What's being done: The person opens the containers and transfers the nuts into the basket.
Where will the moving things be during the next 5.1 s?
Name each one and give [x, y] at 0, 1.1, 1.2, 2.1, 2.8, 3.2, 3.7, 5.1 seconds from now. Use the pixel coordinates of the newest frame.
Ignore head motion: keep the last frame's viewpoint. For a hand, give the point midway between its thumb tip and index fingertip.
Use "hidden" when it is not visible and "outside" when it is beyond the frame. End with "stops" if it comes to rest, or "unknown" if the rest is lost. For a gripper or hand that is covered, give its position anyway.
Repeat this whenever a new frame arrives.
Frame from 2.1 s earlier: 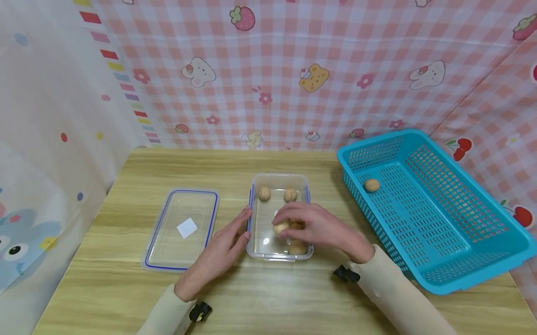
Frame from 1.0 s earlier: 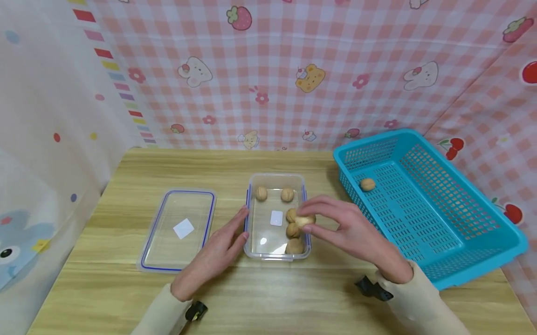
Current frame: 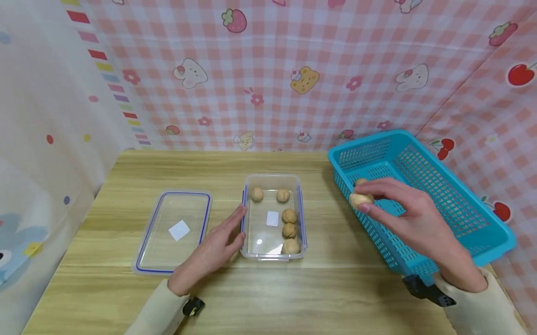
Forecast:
pale walnut: [361, 200] [384, 175] [384, 174] [379, 179] [375, 189] stops
right hand: [353, 201] [374, 174] [374, 173] [366, 178] [364, 187] [362, 190] [362, 192] [387, 173]

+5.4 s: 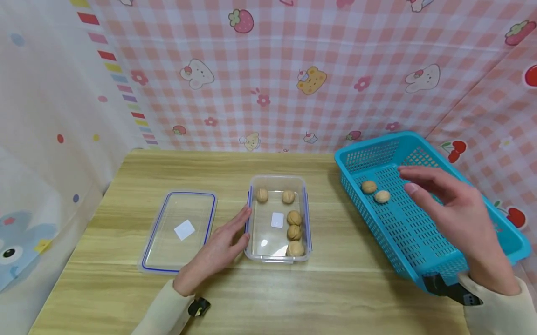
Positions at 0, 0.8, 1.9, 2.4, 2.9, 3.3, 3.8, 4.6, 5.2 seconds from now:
right hand: [398, 179] [346, 194] [270, 201] [261, 196] [257, 197] [257, 199] [258, 204] [261, 205] [263, 197]

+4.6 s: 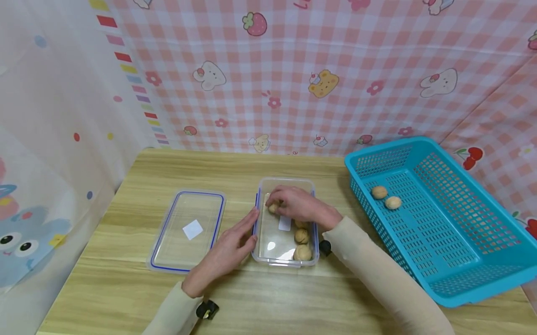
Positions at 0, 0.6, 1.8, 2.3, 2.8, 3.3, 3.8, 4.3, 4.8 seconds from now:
tan walnut: [274, 207] [276, 200] [307, 202] [333, 201] [363, 195] [393, 188] [402, 179] [404, 173] [406, 174]
right hand: [269, 207] [272, 199] [305, 203] [329, 203] [358, 199] [384, 193] [394, 180] [394, 174] [396, 173]

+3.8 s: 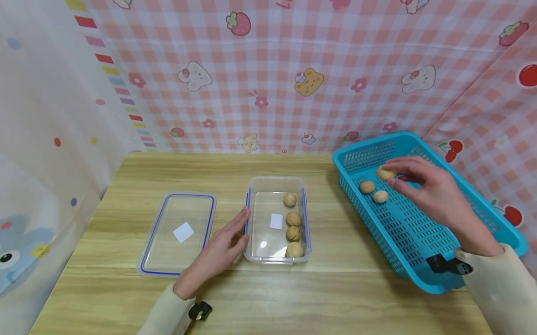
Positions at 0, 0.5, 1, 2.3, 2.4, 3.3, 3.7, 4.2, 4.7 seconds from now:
tan walnut: [387, 173] [388, 168] [391, 168] [383, 182] stops
right hand: [380, 175] [380, 169] [382, 168] [375, 179] [375, 180] [386, 165] [383, 166] [364, 178] [314, 192]

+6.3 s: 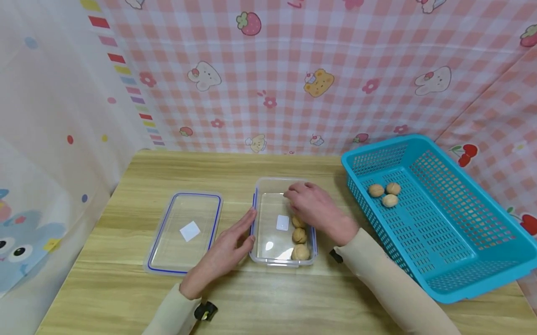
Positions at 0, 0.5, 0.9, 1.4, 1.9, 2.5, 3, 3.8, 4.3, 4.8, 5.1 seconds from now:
tan walnut: [288, 214] [282, 225] [282, 223] [280, 221] [283, 214] [295, 212] [314, 210] [361, 199] [386, 193] [406, 182] [413, 180]
right hand: [286, 198] [272, 216] [275, 223] [274, 219] [278, 214] [289, 213] [308, 211] [354, 202] [376, 196] [397, 183] [404, 180]

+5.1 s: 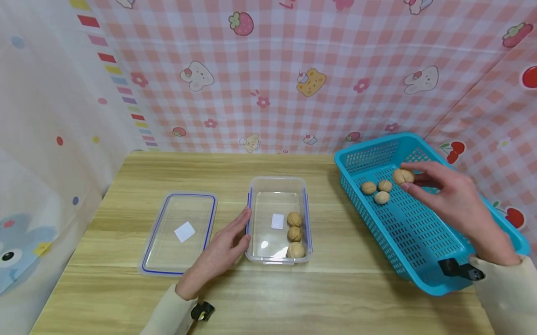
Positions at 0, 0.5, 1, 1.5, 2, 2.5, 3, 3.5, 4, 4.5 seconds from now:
tan walnut: [404, 177] [406, 176] [407, 178] [404, 182] [401, 189] [398, 193] stops
right hand: [395, 177] [396, 175] [396, 176] [392, 180] [390, 184] [388, 189] [387, 191] [389, 189] [400, 180] [401, 179]

